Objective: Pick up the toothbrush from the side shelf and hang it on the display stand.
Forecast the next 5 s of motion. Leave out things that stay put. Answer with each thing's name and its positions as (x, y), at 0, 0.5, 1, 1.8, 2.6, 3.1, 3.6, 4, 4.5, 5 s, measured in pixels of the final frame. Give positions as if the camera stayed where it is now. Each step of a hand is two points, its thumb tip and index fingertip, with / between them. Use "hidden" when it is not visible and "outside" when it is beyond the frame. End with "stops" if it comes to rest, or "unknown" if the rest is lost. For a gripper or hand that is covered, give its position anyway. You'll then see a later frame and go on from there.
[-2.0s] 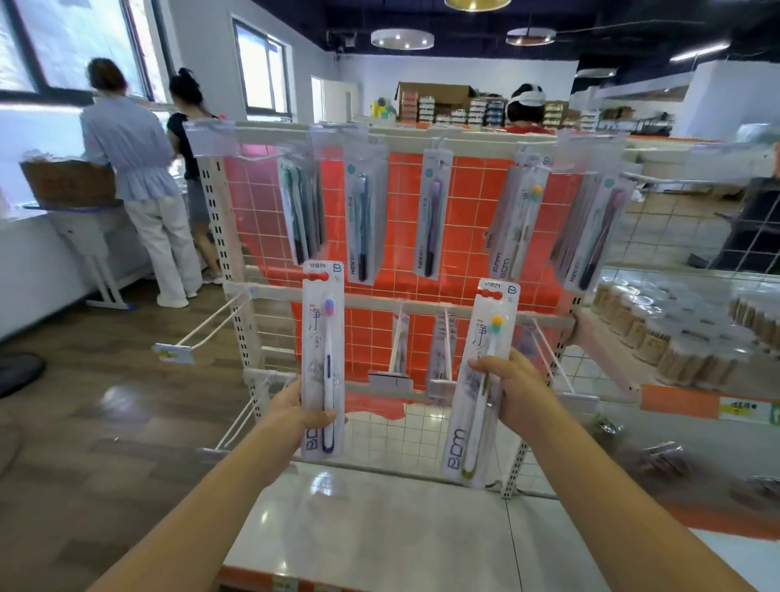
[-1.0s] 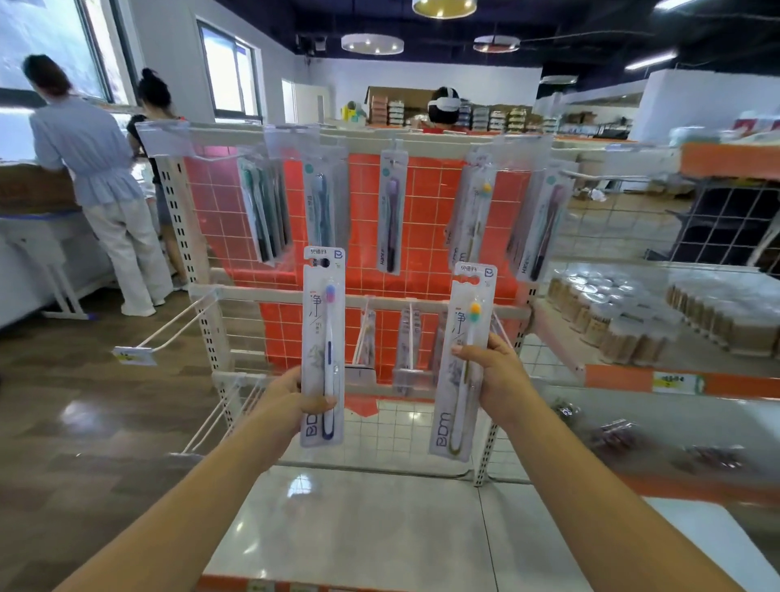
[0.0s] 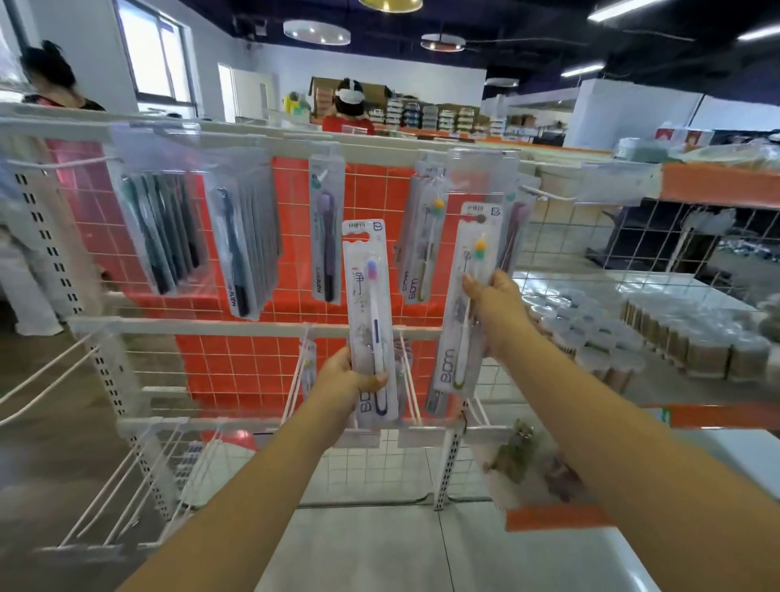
packaged toothbrush with yellow-green bristles: (466, 299) (450, 276) (443, 257) (429, 237) stops
packaged toothbrush with pink-blue bristles: (370, 322) (377, 316) (380, 309) (365, 303) (389, 338) (415, 384) (456, 450) (424, 366) (404, 295) (459, 387)
left hand: (385, 384)/(383, 355) (387, 375)/(389, 348) (389, 361)/(389, 339) (376, 360)/(374, 335) (403, 410)/(403, 370) (347, 459)/(353, 453) (342, 477)/(349, 475) (375, 402)/(385, 393) (394, 342)/(391, 350) (415, 424)/(412, 427)
right hand: (461, 273)/(459, 273) (446, 251)/(443, 246) (440, 235)/(442, 241) (437, 277)/(444, 280) (377, 349)/(382, 316) (405, 391)/(414, 360) (444, 450)/(451, 413) (415, 374)/(432, 330) (396, 333)/(415, 276) (440, 426)/(449, 359)

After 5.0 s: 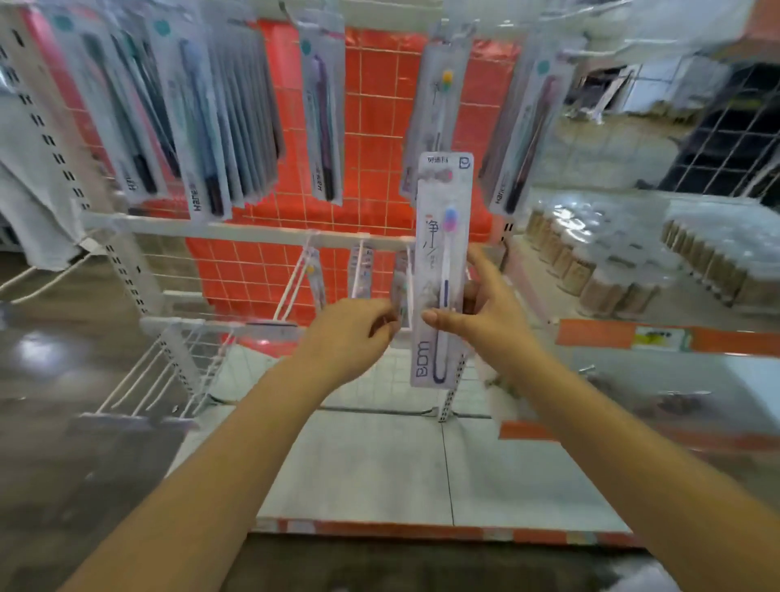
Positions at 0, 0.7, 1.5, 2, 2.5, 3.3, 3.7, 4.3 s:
packaged toothbrush with pink-blue bristles: (441, 271) (457, 388) (450, 418) (468, 378) (466, 350) (453, 297) (448, 293) (448, 293)
left hand: (397, 315)/(396, 319) (402, 417)/(403, 415) (411, 421)/(410, 420) (413, 416)/(413, 412) (406, 421)/(407, 424) (407, 389)/(404, 391) (411, 383)/(408, 381) (405, 400)/(399, 398)
right hand: (422, 316)/(440, 248) (437, 427)/(457, 385) (431, 447)/(447, 425) (454, 405)/(460, 390) (451, 381)/(456, 364) (440, 327)/(470, 302) (426, 366)/(430, 350) (452, 397)/(452, 390)

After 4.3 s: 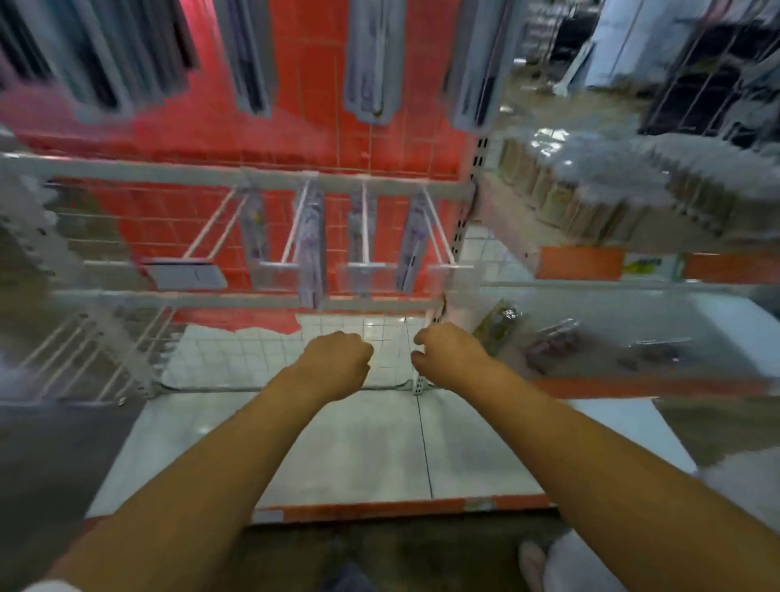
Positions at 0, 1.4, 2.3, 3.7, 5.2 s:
left hand: (363, 357)/(357, 357) outside outside outside outside
right hand: (417, 349)/(418, 343) outside outside outside outside

